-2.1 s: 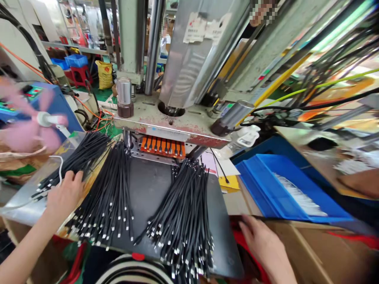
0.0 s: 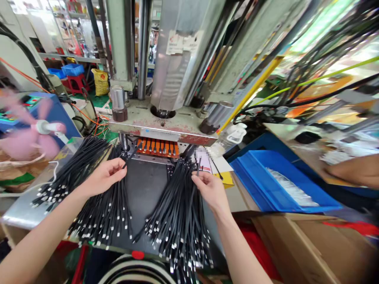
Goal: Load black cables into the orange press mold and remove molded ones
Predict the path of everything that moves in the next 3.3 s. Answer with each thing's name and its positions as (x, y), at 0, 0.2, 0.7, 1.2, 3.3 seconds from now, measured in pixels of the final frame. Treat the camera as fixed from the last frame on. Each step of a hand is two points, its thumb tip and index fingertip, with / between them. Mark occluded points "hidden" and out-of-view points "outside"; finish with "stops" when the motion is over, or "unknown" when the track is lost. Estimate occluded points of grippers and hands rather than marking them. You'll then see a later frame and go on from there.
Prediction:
black cable: (128, 160) (151, 158) (155, 169) (119, 175) hidden
black cable: (197, 172) (177, 171) (153, 177) (122, 180) hidden
left hand: (127, 171)/(121, 176) (148, 164)/(141, 174) (161, 158)/(160, 164) (109, 155)/(104, 161) unknown
right hand: (191, 174)/(191, 174) (176, 176)/(169, 178) (155, 169)/(156, 178) (140, 196)/(143, 193) unknown

